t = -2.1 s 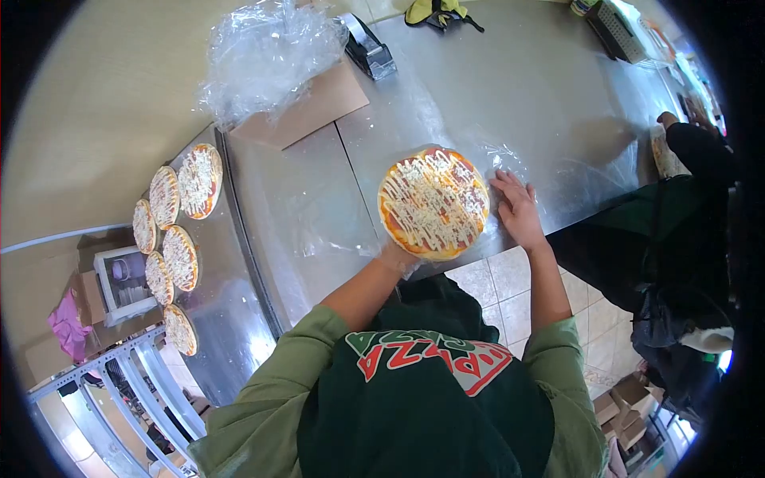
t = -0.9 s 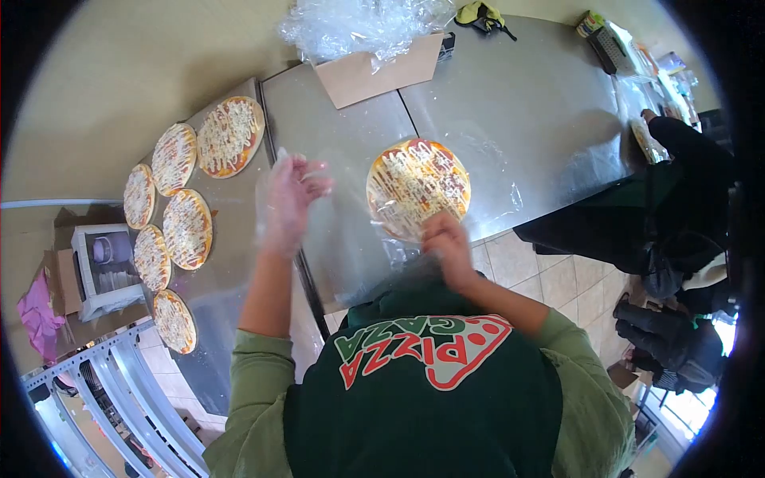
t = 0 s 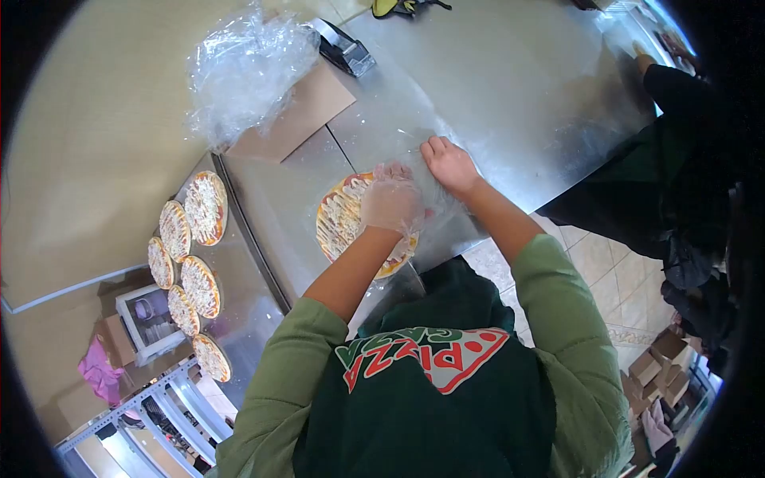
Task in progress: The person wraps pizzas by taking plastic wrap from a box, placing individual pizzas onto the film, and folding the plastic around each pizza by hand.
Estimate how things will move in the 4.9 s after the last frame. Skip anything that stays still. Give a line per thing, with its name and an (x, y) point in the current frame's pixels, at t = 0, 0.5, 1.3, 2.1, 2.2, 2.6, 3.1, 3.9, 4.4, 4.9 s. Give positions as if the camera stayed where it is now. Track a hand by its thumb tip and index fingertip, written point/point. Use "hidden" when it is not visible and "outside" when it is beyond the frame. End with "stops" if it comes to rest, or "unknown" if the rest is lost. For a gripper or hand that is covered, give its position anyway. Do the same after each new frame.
cheese pizza: (362, 225) (362, 225) (362, 225) (362, 225) (362, 225) (367, 226) (418, 188) (510, 120) stops
clear plastic film sheet: (400, 209) (402, 207) (414, 205) (366, 232) (368, 228) (366, 231) (417, 191) (513, 122) stops
clear plastic film sheet: hidden hidden hidden hidden hidden hidden hidden hidden (126, 214) (173, 264)
cardboard box of plastic wrap: (269, 93) (269, 93) (269, 93) (269, 93) (269, 93) (269, 93) (269, 93) (269, 93) (251, 109) (253, 106)
left hand: (427, 207)/(406, 170) (430, 209)/(414, 176) (439, 193)/(443, 126) (328, 242)/(311, 206) (368, 254)/(365, 220) (306, 237)/(296, 224) (378, 212)/(372, 201) (259, 110)/(256, 111) (114, 228)/(119, 229) (168, 304)/(171, 303)
right hand: (434, 161)/(430, 154) (434, 165)/(434, 157) (496, 171)/(497, 157) (371, 271)/(359, 254) (383, 273)/(371, 258) (386, 213)/(389, 196) (438, 164)/(448, 150) (464, 113)/(472, 82) (245, 131)/(244, 115) (184, 240)/(178, 201)

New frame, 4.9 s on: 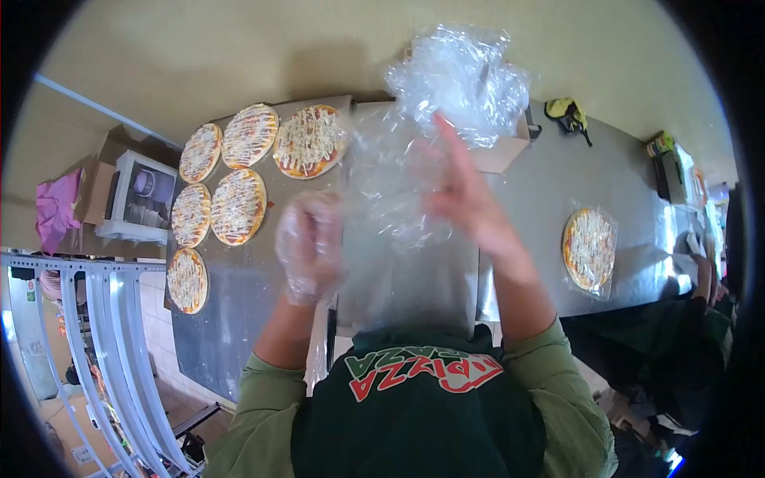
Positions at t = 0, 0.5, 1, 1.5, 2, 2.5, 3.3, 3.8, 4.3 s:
clear plastic film sheet: (388, 177) (483, 237) (471, 226) (421, 221) (583, 210) (547, 175) hidden hidden hidden
cardboard box of plastic wrap: (464, 105) (464, 105) (464, 105) (464, 105) (464, 105) (453, 90) (482, 96) (489, 99) (445, 100)
left hand: (327, 209)/(333, 210) (459, 232)/(458, 226) (431, 228)/(428, 222) (369, 230)/(374, 225) (485, 172)/(508, 129) (466, 132)/(451, 120) (509, 154)/(500, 138) (450, 81)/(434, 77) (336, 73)/(355, 77)
right hand: (438, 172)/(437, 131) (511, 234)/(512, 218) (535, 275)/(553, 235) (496, 258)/(496, 233) (586, 225)/(586, 216) (552, 193)/(548, 181) (564, 184)/(558, 178) (514, 101)/(552, 78) (481, 124)/(482, 114)

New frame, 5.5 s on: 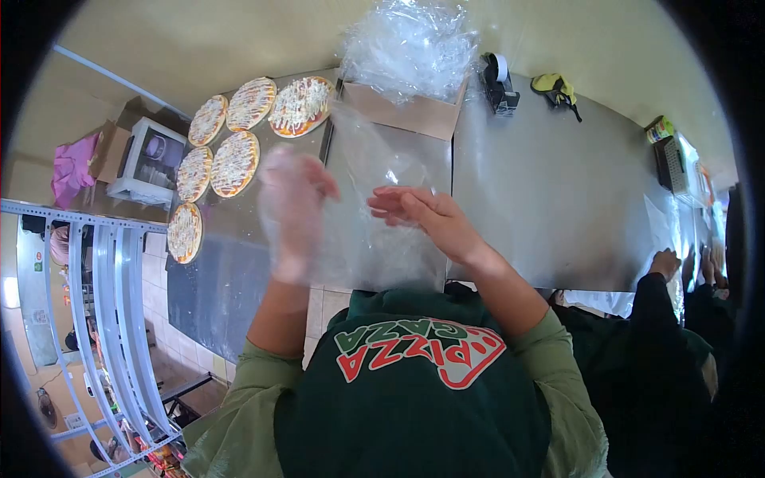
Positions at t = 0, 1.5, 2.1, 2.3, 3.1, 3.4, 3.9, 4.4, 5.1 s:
cheese pizza: (234, 164) (234, 164) (234, 164) (234, 164) (234, 164) (238, 164) (256, 174) (435, 223) (429, 219)
clear plastic film sheet: (365, 191) (429, 235) (439, 236) (448, 231) (448, 228) stops
left hand: (292, 158)/(311, 162) (353, 182)/(353, 198) (442, 237)/(447, 207) (443, 234)/(447, 187) (274, 164)/(247, 164) (201, 198)/(216, 191) (233, 175)/(244, 164) (407, 189)/(423, 192) (356, 171)/(347, 163)
right hand: (406, 197)/(377, 193) (528, 210)/(521, 215) (548, 216)/(551, 218) (560, 224)/(561, 222) (503, 223)/(518, 200) (513, 225)/(522, 215) (520, 226)/(521, 215) (533, 232)/(531, 220) (348, 275)/(349, 253)

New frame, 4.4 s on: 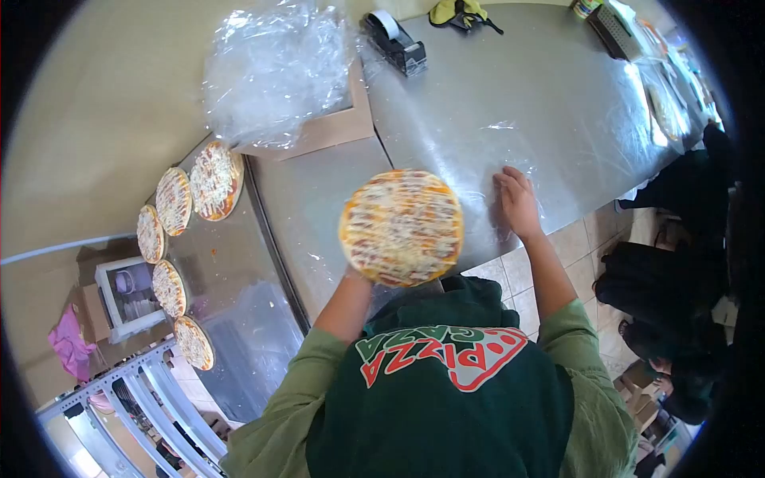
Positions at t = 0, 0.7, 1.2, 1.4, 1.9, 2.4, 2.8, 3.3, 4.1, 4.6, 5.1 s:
cheese pizza: (400, 227) (393, 228) (393, 228) (393, 228) (393, 228) (393, 228) (393, 228) (392, 230) (539, 156) (548, 153) (548, 153)
clear plastic film sheet: (424, 221) (414, 218) (361, 246) (397, 230) (438, 219) (449, 209) (403, 236) (387, 234) (543, 153) (551, 151) (551, 151)
clear plastic film sheet: hidden hidden hidden hidden hidden hidden hidden hidden hidden (225, 95) (213, 245)
left hand: (354, 211)/(373, 201) (296, 223)/(284, 218) (232, 227)/(245, 235) (342, 252)/(332, 238) (463, 213)/(462, 172) (492, 167)/(481, 117) (426, 230)/(439, 188) (343, 223)/(329, 207) (307, 65)/(272, 50) (177, 96)/(179, 92) (162, 268)/(159, 253)
right hand: (507, 189)/(499, 176) (345, 322)/(335, 302) (326, 313)/(328, 310) (445, 252)/(445, 256) (508, 204)/(521, 200) (520, 205)/(519, 205) (386, 276)/(382, 258) (425, 218)/(431, 209) (568, 141)/(584, 127) (456, 102)/(495, 52) (369, 31)/(383, 25)

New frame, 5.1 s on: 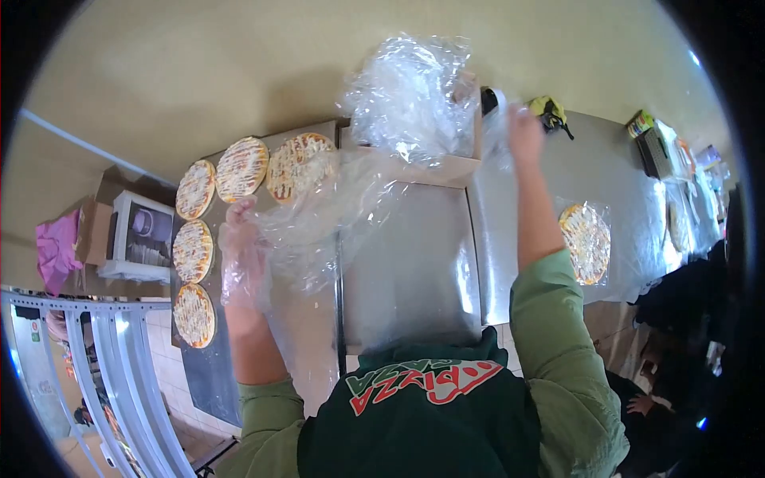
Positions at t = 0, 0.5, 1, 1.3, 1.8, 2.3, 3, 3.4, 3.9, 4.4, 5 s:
clear plastic film sheet: (320, 221) (351, 235) (422, 240) (424, 261) (316, 274) (238, 315) (361, 260) (396, 264) (422, 259) (430, 283) (445, 275)
cardboard box of plastic wrap: (412, 117) (408, 121) (435, 124) (435, 124) (435, 124) (420, 125) stops
left hand: (251, 217)/(252, 202) (278, 230)/(300, 229) (368, 246)/(353, 214) (400, 260)/(403, 258) (300, 294)/(315, 284) (233, 323)/(210, 301) (386, 277)/(377, 266) (391, 273)/(402, 277) (389, 263)/(392, 295) (332, 284)/(320, 285) unknown
right hand: (505, 109)/(513, 108) (439, 141)/(447, 132) (451, 254)/(457, 238) (482, 257)/(479, 247) (543, 82)/(545, 65) (422, 140)/(437, 134) (390, 267)/(380, 257) (425, 285)/(413, 274) (482, 263)/(476, 266) (541, 238)/(540, 243) (552, 247)/(562, 222)

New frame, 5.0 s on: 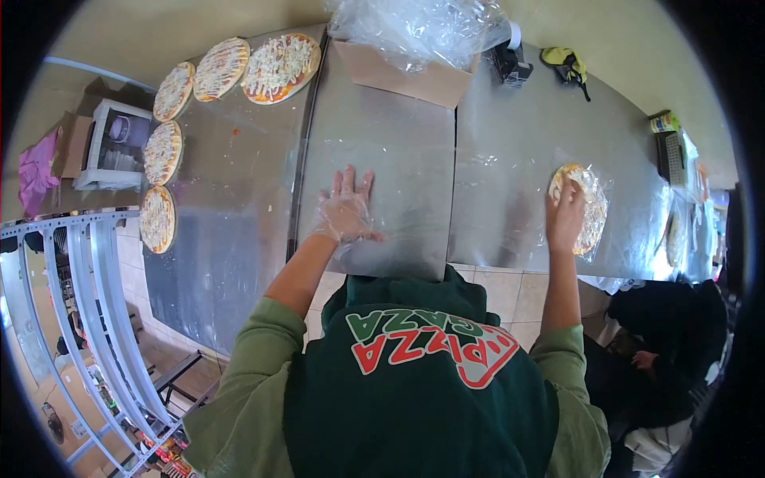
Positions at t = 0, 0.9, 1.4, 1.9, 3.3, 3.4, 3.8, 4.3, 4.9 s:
cheese pizza: (157, 219) (158, 218) (167, 224) (386, 190) (416, 198) stops
clear plastic film sheet: (412, 201) (412, 201) (412, 201) (412, 201) (394, 188) (410, 190) (421, 202) (402, 201) (409, 205)
right hand: (543, 197)/(559, 174) (513, 226)/(504, 193) (515, 226)/(510, 196) (526, 208)/(527, 192) (350, 233)/(349, 230) (433, 224)/(431, 220) (476, 244)/(474, 244) (452, 223)/(452, 201) (394, 254)/(392, 237)

